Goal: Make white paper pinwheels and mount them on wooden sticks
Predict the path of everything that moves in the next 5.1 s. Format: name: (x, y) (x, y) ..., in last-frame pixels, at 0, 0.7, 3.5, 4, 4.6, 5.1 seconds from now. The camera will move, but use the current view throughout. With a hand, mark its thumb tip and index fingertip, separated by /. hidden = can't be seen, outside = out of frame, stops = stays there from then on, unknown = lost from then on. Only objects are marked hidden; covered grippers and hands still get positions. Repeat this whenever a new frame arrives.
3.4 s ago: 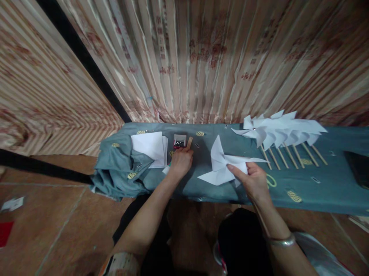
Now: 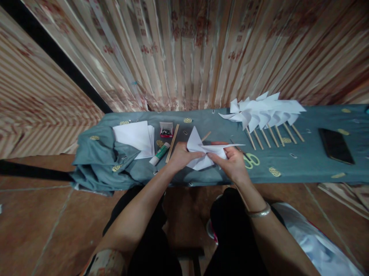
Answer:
white paper pinwheel: (204, 153) (207, 154) (215, 168) (208, 157) (199, 157) (196, 161)
wooden stick: (196, 149) (190, 147) (196, 160) (193, 173) (188, 187) (187, 191)
left hand: (205, 155)/(202, 152) (194, 140)/(188, 159) (190, 163)/(197, 162) (197, 165)/(200, 170) (199, 173)/(197, 173) (197, 176)/(195, 175)
right hand: (208, 154)/(211, 145) (216, 157)/(217, 146) unknown

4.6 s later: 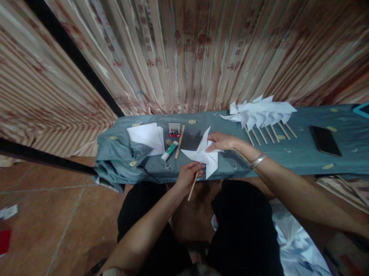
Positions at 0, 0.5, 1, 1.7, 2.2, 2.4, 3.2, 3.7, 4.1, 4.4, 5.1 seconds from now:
white paper pinwheel: (205, 152) (202, 155) (201, 157) (201, 158) (200, 160) (200, 159) (201, 160) (200, 160) (201, 161) (201, 161) (201, 156)
wooden stick: (197, 176) (196, 180) (199, 182) stops
left hand: (206, 164)/(204, 164) (204, 167)/(202, 167) (203, 173)/(206, 173) (203, 175)/(207, 174) (203, 176)/(207, 175) (204, 175)/(207, 175) (204, 172)/(207, 177) stops
right hand: (207, 152)/(203, 149) (204, 155)/(201, 152) (202, 156)/(201, 154) (202, 159)/(202, 154) (201, 159)/(202, 154) (201, 160)/(202, 155) (201, 159)/(203, 156) (200, 160)/(203, 157) (201, 160)/(203, 157) (202, 159)/(204, 157) (201, 156)/(204, 154)

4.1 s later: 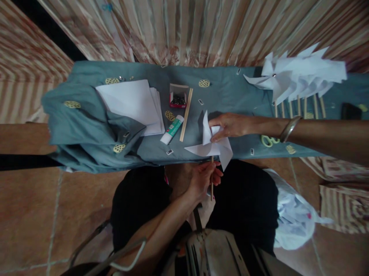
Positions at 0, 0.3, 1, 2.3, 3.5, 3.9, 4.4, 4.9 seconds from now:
white paper pinwheel: (210, 143) (211, 143) (214, 139) (230, 67) (247, 67) (255, 75) stops
wooden stick: (212, 172) (213, 173) (215, 174) (225, 114) (236, 111) (239, 117) (239, 118) (236, 124)
left hand: (219, 161)/(221, 164) (220, 161)/(221, 165) (224, 162)/(223, 165) (240, 100)/(233, 105) (243, 118)/(232, 114) (247, 125)/(237, 121) stops
right hand: (212, 142)/(213, 138) (213, 141)/(215, 137) (216, 139)/(217, 135) (221, 136)/(220, 143) (254, 110)/(245, 112) (256, 109)/(253, 107) (257, 110)/(248, 117) (253, 110)/(245, 120)

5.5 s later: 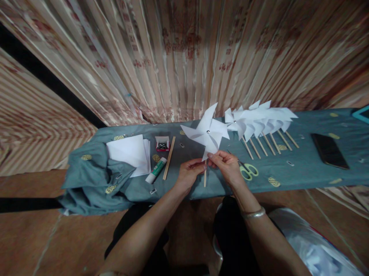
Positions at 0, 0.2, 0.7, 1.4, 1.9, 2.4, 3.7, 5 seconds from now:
right hand: (208, 154)/(210, 162) (213, 151)/(213, 158) (213, 152)/(212, 156) (230, 146)/(232, 142) (222, 148)/(225, 146) (221, 150)/(222, 148) (209, 156)/(212, 156) (236, 147)/(239, 141)

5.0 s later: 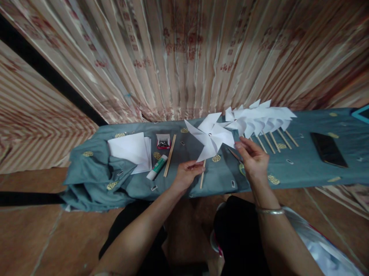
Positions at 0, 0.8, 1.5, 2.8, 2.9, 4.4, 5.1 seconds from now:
white paper pinwheel: (210, 135) (204, 131) (204, 130) (207, 134) (209, 135) (203, 132) (204, 132)
right hand: (236, 144)/(239, 139) (221, 151)/(224, 145) (211, 155)/(215, 148) (236, 144)/(239, 138) (236, 144)/(239, 137) (216, 151)/(220, 145) (209, 154)/(211, 149)

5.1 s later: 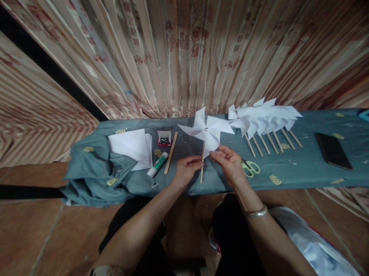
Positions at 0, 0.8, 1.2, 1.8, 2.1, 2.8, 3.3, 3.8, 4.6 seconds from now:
white paper pinwheel: (206, 130) (205, 129) (215, 133) (210, 131) (209, 130) (208, 129) (208, 129) (209, 129) (207, 117)
wooden stick: (203, 156) (201, 158) (207, 163) (204, 158) (204, 157) (203, 156) (204, 156) (205, 157) (208, 147)
left hand: (207, 163)/(203, 159) (206, 163)/(202, 158) (211, 170)/(206, 164) (207, 165)/(203, 160) (206, 164)/(202, 159) (207, 164)/(203, 159) (206, 164)/(203, 159) (209, 164)/(206, 159) (212, 153)/(207, 148)
right hand: (210, 152)/(213, 147) (220, 149)/(221, 147) (236, 142)/(241, 136) (225, 147)/(229, 141) (220, 149)/(223, 144) (218, 148)/(217, 153) (213, 151)/(213, 157) (206, 152)/(209, 160) (206, 162)/(206, 164)

